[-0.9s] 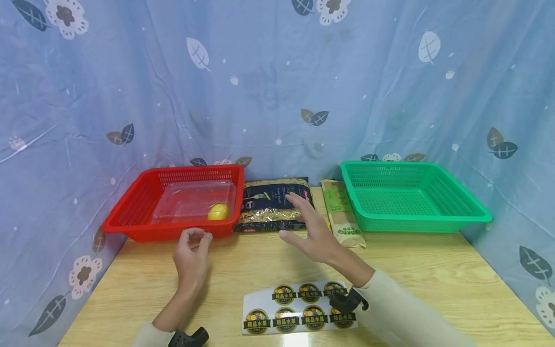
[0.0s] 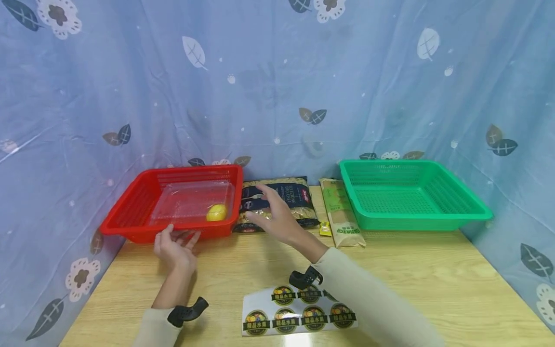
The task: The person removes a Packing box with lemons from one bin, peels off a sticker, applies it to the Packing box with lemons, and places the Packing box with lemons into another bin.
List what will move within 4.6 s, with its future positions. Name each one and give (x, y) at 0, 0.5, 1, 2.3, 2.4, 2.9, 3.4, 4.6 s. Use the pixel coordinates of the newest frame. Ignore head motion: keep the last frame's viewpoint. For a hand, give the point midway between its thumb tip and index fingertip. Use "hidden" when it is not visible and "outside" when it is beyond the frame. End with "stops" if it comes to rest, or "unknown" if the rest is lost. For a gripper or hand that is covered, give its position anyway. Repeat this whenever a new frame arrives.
clear plastic box with a lemon: (193, 201) (193, 201) (193, 201) (189, 203) (188, 202) (183, 202) (181, 201) (202, 183)
left hand: (171, 227) (161, 226) (154, 226) stops
right hand: (251, 198) (238, 186) (228, 181) (214, 195) (213, 196) (211, 196) (213, 187) (246, 171)

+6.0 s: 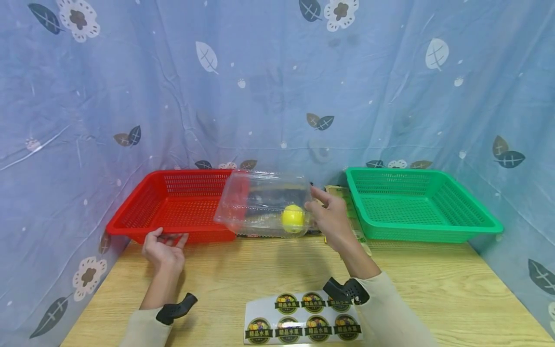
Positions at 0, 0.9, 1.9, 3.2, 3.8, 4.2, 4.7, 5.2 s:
clear plastic box with a lemon: (265, 203) (282, 230) (289, 251) stops
left hand: (161, 231) (161, 230) (163, 231) (242, 279) (270, 321) stops
right hand: (310, 193) (327, 223) (329, 240) (316, 279) (292, 313) (288, 306) stops

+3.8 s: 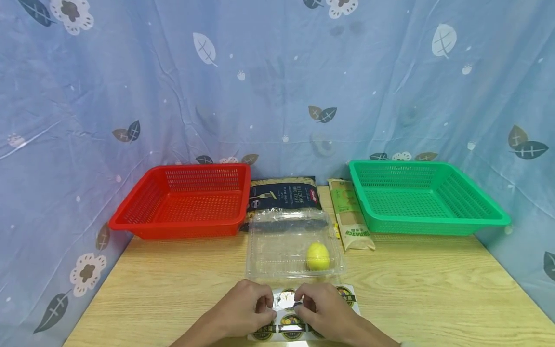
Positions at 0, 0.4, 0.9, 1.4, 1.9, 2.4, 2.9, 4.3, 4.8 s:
round black and gold sticker: (289, 299) (289, 299) (289, 299) (288, 299) (288, 301) (289, 302) (289, 299) (294, 257) (295, 241)
left hand: (273, 317) (274, 320) (274, 319) (274, 319) (273, 319) (272, 320) (269, 318) (284, 256) (288, 246)
right hand: (295, 309) (291, 302) (291, 303) (292, 301) (293, 302) (293, 299) (295, 298) (302, 254) (304, 238)

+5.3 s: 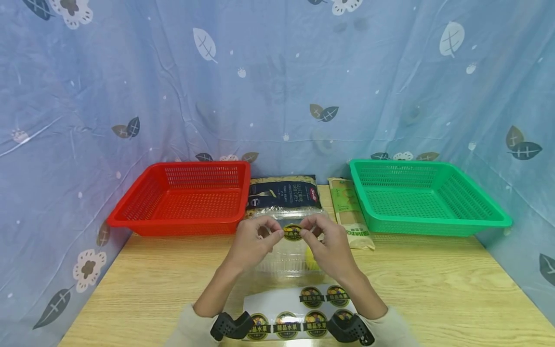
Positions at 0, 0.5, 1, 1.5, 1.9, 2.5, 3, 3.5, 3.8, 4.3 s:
left hand: (283, 236) (284, 236) (284, 237) (283, 237) (284, 236) (282, 235) (271, 230) (254, 234) (251, 241) (251, 242)
right hand: (302, 230) (301, 230) (301, 231) (301, 232) (299, 235) (292, 235) (291, 229) (329, 209) (366, 202) (417, 207)

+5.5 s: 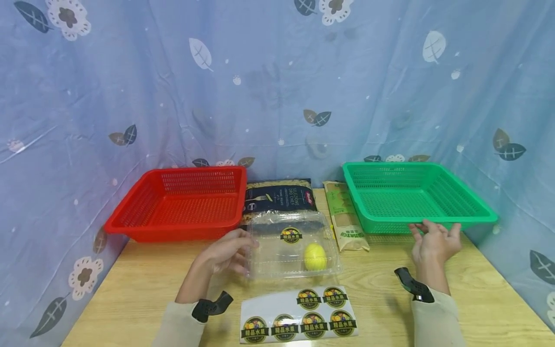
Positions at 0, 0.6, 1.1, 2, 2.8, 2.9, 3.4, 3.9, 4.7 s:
clear plastic box with a lemon: (290, 247) (303, 230) (325, 200) (386, 164) (400, 185) (401, 188) (400, 198) stops
round black and gold sticker: (291, 235) (301, 219) (324, 189) (385, 150) (402, 174) (403, 179) (400, 190) stops
left hand: (256, 245) (265, 228) (289, 200) (349, 163) (377, 181) (378, 185) (377, 192) (350, 186) (303, 185)
right hand: (450, 222) (451, 222) (450, 221) (451, 220) (450, 219) (448, 219) (450, 220) (442, 222) (426, 206)

